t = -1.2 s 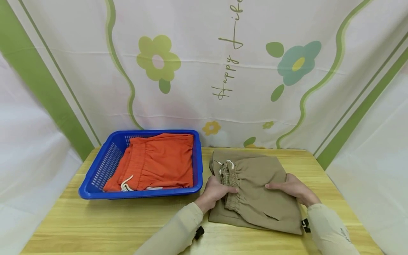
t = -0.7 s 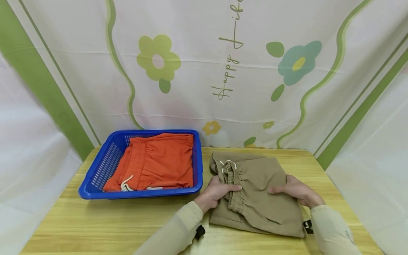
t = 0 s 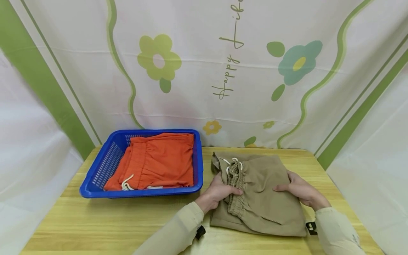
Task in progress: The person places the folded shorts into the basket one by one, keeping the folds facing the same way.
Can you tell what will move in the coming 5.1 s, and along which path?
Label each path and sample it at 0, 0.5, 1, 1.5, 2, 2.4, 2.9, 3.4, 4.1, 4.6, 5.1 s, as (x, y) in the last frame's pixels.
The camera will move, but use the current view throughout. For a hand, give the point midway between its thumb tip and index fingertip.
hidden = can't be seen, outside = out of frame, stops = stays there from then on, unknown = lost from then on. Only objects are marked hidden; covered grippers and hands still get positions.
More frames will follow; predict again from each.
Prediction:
folded khaki shorts: (258, 193) (257, 194) (258, 195) (254, 183) (250, 174) (249, 173) (233, 167) (204, 155) (167, 133) (156, 136) (151, 153)
left hand: (231, 182) (236, 186) (236, 185) (235, 171) (228, 160) (224, 158) (205, 156) (177, 146) (140, 125) (133, 130) (131, 143)
right hand: (277, 179) (275, 186) (274, 186) (280, 178) (280, 173) (282, 167) (268, 157) (238, 141) (197, 120) (186, 127) (182, 143)

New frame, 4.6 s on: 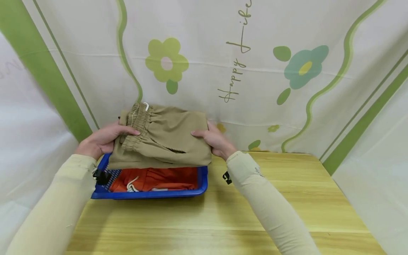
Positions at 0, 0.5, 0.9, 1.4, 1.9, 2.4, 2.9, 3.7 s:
folded khaki shorts: (162, 137) (157, 154) (154, 162) (152, 162) (153, 162) (156, 162) (157, 162) hidden
left hand: (139, 131) (137, 143) (125, 149) (126, 152) unknown
right hand: (191, 128) (187, 145) (189, 153) (184, 155) (183, 157) (174, 167) (180, 167) unknown

